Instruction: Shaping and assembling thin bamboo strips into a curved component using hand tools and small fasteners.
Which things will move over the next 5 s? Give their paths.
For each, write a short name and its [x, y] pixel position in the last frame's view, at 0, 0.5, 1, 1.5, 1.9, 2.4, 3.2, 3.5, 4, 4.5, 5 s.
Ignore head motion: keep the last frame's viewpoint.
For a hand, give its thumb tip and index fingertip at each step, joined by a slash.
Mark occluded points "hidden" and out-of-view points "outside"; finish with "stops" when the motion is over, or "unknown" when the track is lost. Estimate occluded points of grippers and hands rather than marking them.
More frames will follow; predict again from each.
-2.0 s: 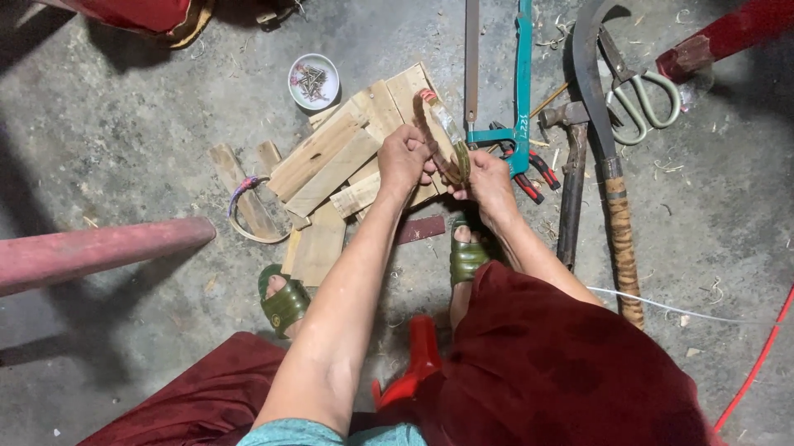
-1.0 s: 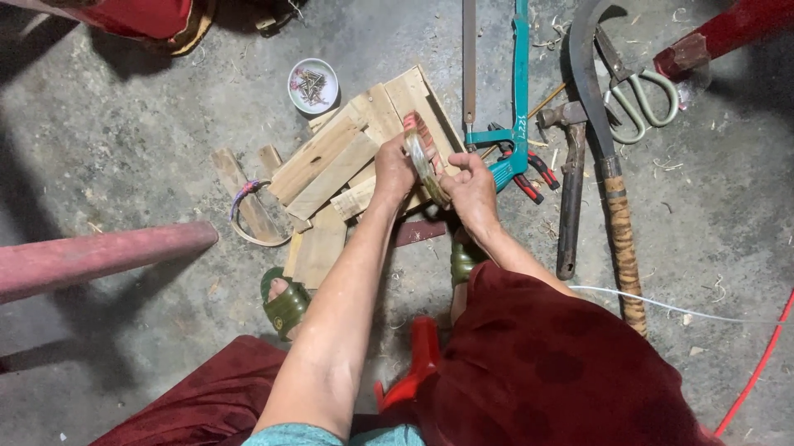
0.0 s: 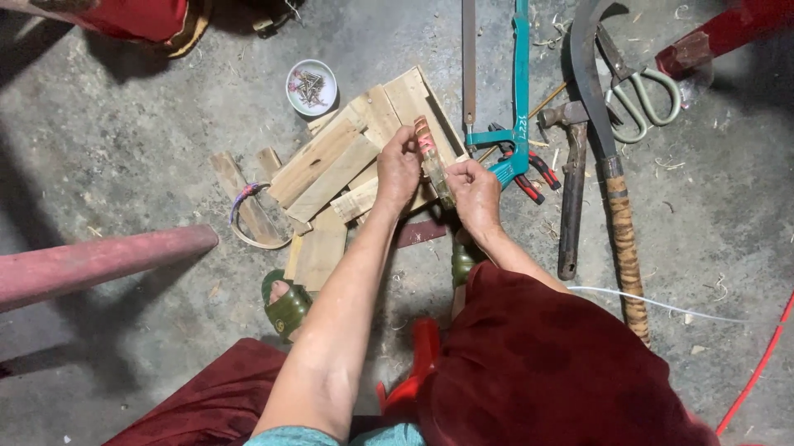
bamboo hoop wrapped with red string: [433, 161] [418, 168] [426, 163] [427, 165] [408, 169] [420, 158] [464, 144] [462, 128] [446, 142] [382, 174] [369, 170]
left hand: [428, 139]/[427, 131] [421, 144]/[415, 139] [421, 123]/[424, 129] [433, 144]/[427, 134] [429, 131]/[413, 124] [429, 152]/[412, 122] [443, 144]/[421, 101] [442, 132]/[416, 79] [436, 125]/[423, 90] [445, 133]/[441, 109] [435, 136]/[436, 108]
right hand: [447, 179]/[446, 173] [440, 189]/[442, 179] [441, 179]/[441, 178] [443, 178]/[445, 177] [442, 163]/[442, 152] [436, 159]/[439, 154] [446, 157]/[456, 157] [456, 138]/[472, 146] [429, 152]/[459, 147] [507, 113]/[503, 120] [474, 142]/[469, 128]

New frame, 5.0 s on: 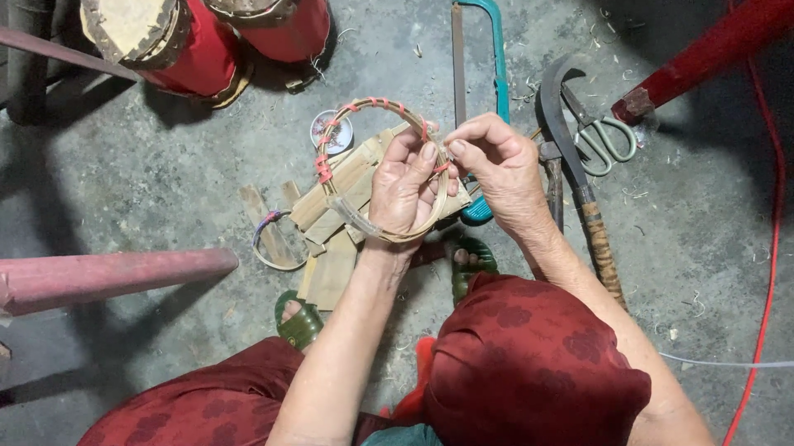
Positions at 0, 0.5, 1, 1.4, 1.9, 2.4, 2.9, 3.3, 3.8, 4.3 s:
bamboo hoop wrapped with red string: [382, 170] [391, 187] [372, 177] [383, 157] [413, 195] [399, 156] [363, 149] [378, 137] [340, 171] [406, 141]
left hand: [429, 145]/[429, 129] [441, 150]/[435, 138] [435, 156]/[429, 138] [429, 160]/[437, 149] [459, 170]/[448, 143] [449, 170]/[436, 137] [425, 170]/[404, 139] [419, 177]/[417, 138] [414, 176]/[420, 155] [437, 196]/[437, 179]
right hand: [456, 145]/[452, 137] [481, 122]/[469, 128] [453, 156]/[448, 141] [448, 165]/[450, 156] [458, 138]/[463, 141] [448, 149]/[456, 152] [444, 167]/[448, 171] [437, 183]/[448, 204] [446, 195]/[453, 216] [459, 171]/[458, 189]

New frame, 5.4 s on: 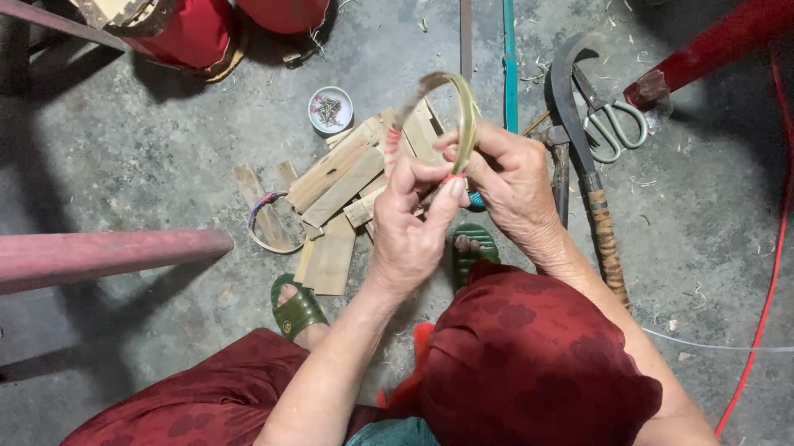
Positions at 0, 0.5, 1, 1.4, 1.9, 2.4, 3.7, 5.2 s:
bamboo hoop wrapped with red string: [429, 130] [391, 127] [456, 131] [459, 130] [455, 129] [468, 136] [469, 132] [479, 144]
left hand: [463, 181]/[459, 168] [440, 171]/[435, 165] [438, 166]/[436, 158] [428, 161]/[426, 152] [438, 166]/[434, 156] [438, 171]/[438, 162] [444, 169]/[447, 154] [462, 187]/[464, 172]
right hand: [451, 147]/[442, 152] [489, 132]/[473, 122] [468, 135]/[461, 144] [464, 139]/[456, 148] [460, 147]/[464, 154] [461, 157]/[464, 168] [470, 152]/[474, 140] [476, 170]/[483, 165]

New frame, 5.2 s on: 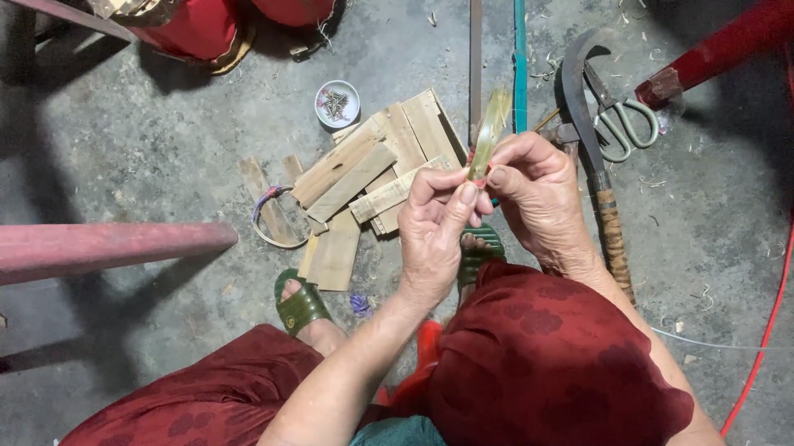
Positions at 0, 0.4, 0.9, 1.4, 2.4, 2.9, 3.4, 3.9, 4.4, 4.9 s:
bamboo hoop wrapped with red string: [489, 142] [501, 151] [439, 133] [471, 135] [441, 132] [448, 132] [476, 142] [484, 159] [466, 162] [457, 153]
left hand: [471, 186]/[472, 171] [456, 176]/[462, 163] [473, 183]/[461, 167] [460, 173]/[455, 147] [470, 172]/[458, 148] [473, 169]/[454, 136] [484, 185]/[471, 143] [484, 193]/[473, 162] [463, 178]/[462, 168] [461, 181]/[458, 182]
right hand: [485, 170]/[492, 164] [478, 167]/[467, 135] [473, 161]/[483, 144] [474, 165]/[487, 144] [471, 153]/[478, 131] [479, 156]/[481, 149] [489, 167]/[494, 158] [491, 168]/[482, 152] [478, 173]/[470, 163] [476, 164]/[472, 167]

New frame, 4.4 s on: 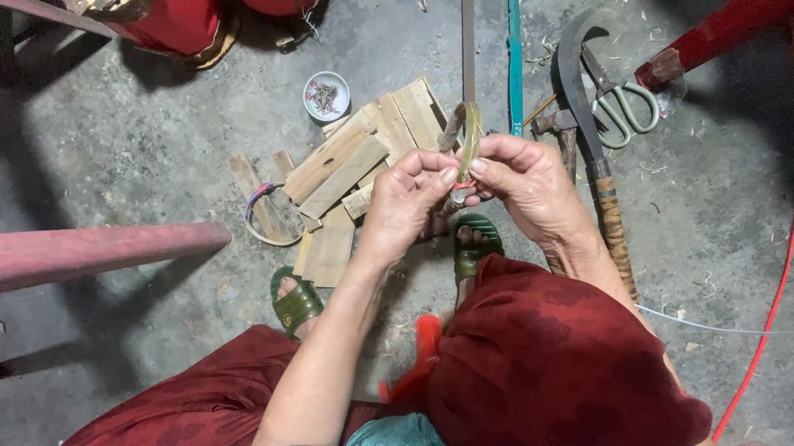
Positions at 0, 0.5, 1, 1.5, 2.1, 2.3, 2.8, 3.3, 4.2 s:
bamboo hoop wrapped with red string: [462, 154] [451, 144] [470, 138] [478, 147] [480, 165] [481, 170] [490, 178] [471, 160] [441, 147]
left hand: [458, 170]/[457, 160] [455, 174]/[453, 175] [450, 163]/[452, 163] [437, 156]/[437, 159] [443, 165]/[437, 153] [436, 165]/[436, 147] [455, 166]/[455, 149] [458, 172]/[447, 141] [460, 188]/[462, 184]
right hand: [474, 165]/[465, 154] [472, 154]/[468, 158] [483, 145]/[476, 151] [475, 145]/[474, 152] [460, 153]/[447, 141] [449, 162]/[445, 159] [461, 169]/[456, 166] [462, 155]/[457, 153] [478, 156]/[467, 158]

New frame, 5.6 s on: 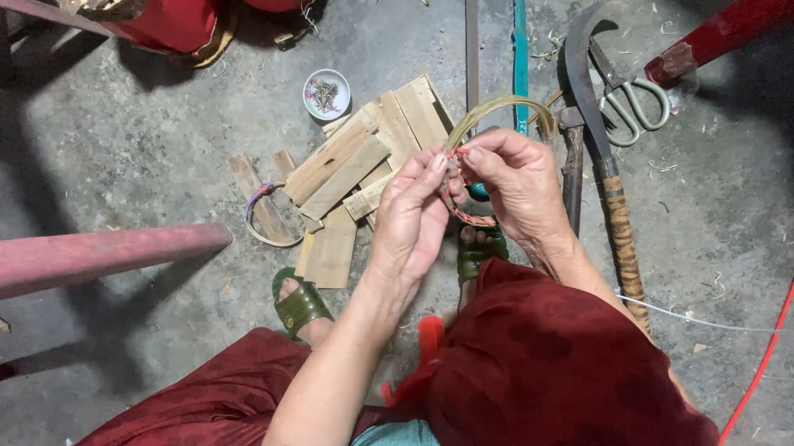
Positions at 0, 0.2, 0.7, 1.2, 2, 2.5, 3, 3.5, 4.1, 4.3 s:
bamboo hoop wrapped with red string: [499, 160] [503, 168] [507, 172] [496, 152] [508, 162] [513, 161] [494, 160] [501, 184] [489, 146] [506, 156]
left hand: [439, 158]/[448, 145] [443, 161]/[452, 144] [447, 162]/[455, 140] [461, 167]/[456, 133] [450, 167]/[453, 141] [454, 167]/[456, 139] [463, 172]/[455, 139] [455, 176]/[449, 151] stops
right hand: [468, 154]/[464, 148] [467, 155]/[473, 142] [459, 161]/[467, 149] [480, 154]/[481, 154] [468, 160]/[471, 153] [470, 155]/[477, 146] [469, 163]/[476, 159] [459, 175]/[465, 170] [471, 157]/[471, 164] [467, 165]/[470, 162]

